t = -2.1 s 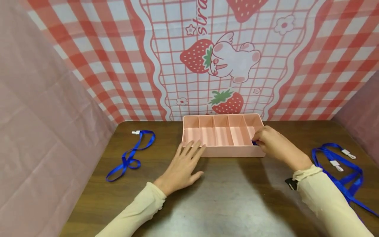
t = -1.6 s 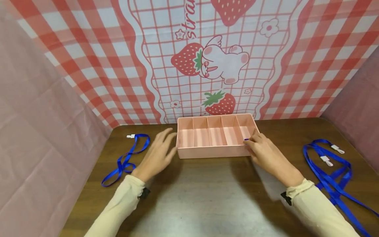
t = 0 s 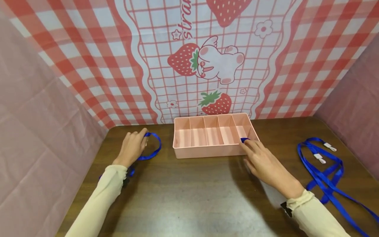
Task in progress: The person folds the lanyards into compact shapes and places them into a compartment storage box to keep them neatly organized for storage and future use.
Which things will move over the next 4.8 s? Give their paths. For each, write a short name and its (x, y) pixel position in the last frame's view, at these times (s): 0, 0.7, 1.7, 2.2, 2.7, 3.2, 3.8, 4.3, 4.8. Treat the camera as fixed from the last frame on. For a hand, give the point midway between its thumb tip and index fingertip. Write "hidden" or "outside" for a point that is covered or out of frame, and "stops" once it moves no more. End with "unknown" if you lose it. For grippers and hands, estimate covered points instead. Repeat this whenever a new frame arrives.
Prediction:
blue lanyard with white clip: (149, 153) (152, 162) (178, 176) (188, 178) (183, 185) (188, 182) (191, 178) (196, 181) (196, 181)
left hand: (151, 135) (162, 137) (194, 155) (200, 166) (194, 157) (205, 161) (193, 149) stops
right hand: (245, 150) (244, 149) (215, 144) (215, 149) (209, 155) (208, 150) (201, 161) (202, 162) (204, 167)

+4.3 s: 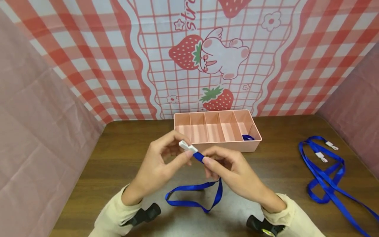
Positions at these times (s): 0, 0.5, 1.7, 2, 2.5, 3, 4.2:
blue lanyard with white clip: (204, 186) (205, 185) (212, 156) (215, 157) (213, 156) (208, 163) (211, 156)
left hand: (195, 150) (195, 151) (171, 142) (174, 149) (164, 149) (150, 154) (129, 159)
right hand: (206, 161) (207, 166) (231, 163) (239, 162) (256, 162) (262, 174) (300, 150)

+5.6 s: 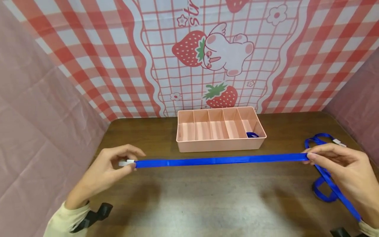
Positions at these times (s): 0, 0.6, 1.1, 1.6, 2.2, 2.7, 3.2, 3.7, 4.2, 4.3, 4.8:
blue lanyard with white clip: (218, 161) (220, 166) (218, 170) (211, 172) (214, 175) (207, 180) (199, 177) (198, 155) (193, 155) (192, 153) (192, 156)
left hand: (144, 161) (149, 167) (141, 176) (135, 175) (144, 160) (187, 152) (196, 147) (183, 140) (165, 133) (160, 131) (152, 137)
right hand: (313, 154) (305, 163) (303, 160) (298, 163) (298, 167) (262, 164) (195, 153) (203, 160) (212, 172) (215, 170) (228, 173)

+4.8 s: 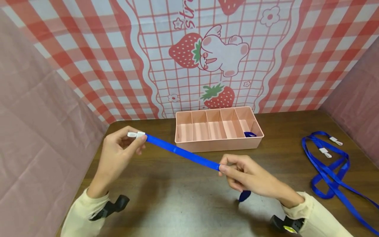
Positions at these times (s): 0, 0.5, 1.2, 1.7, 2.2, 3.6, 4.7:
blue lanyard with white clip: (189, 156) (191, 158) (189, 160) (195, 160) (186, 168) (199, 175) (206, 193)
left hand: (149, 137) (145, 141) (127, 144) (129, 145) (109, 162) (120, 164) (179, 175)
right hand: (225, 171) (234, 174) (266, 178) (279, 173) (280, 172) (285, 172) (255, 173)

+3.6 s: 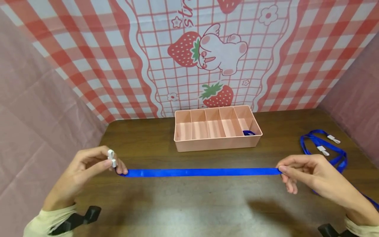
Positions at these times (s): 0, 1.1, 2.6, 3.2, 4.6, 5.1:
blue lanyard with white clip: (198, 172) (205, 191) (201, 184) (206, 176) (212, 167) (215, 165)
left hand: (119, 162) (178, 173) (214, 179) (216, 176) (217, 170) (210, 168)
right hand: (283, 170) (253, 171) (220, 173) (222, 168) (223, 166) (230, 165)

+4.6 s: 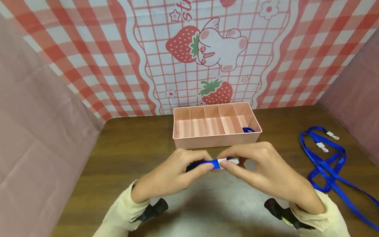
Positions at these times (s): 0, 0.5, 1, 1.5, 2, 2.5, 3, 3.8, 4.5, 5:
blue lanyard with white clip: (212, 165) (215, 163) (215, 161) (220, 162) (219, 157) (221, 150) (220, 147) (219, 161) (215, 170) (215, 168)
left hand: (217, 168) (210, 166) (205, 165) (203, 165) (193, 160) (188, 154) (184, 150) (184, 168) (207, 164) (213, 167)
right hand: (224, 164) (231, 163) (235, 160) (246, 161) (255, 156) (260, 146) (261, 145) (252, 152) (228, 167) (220, 165)

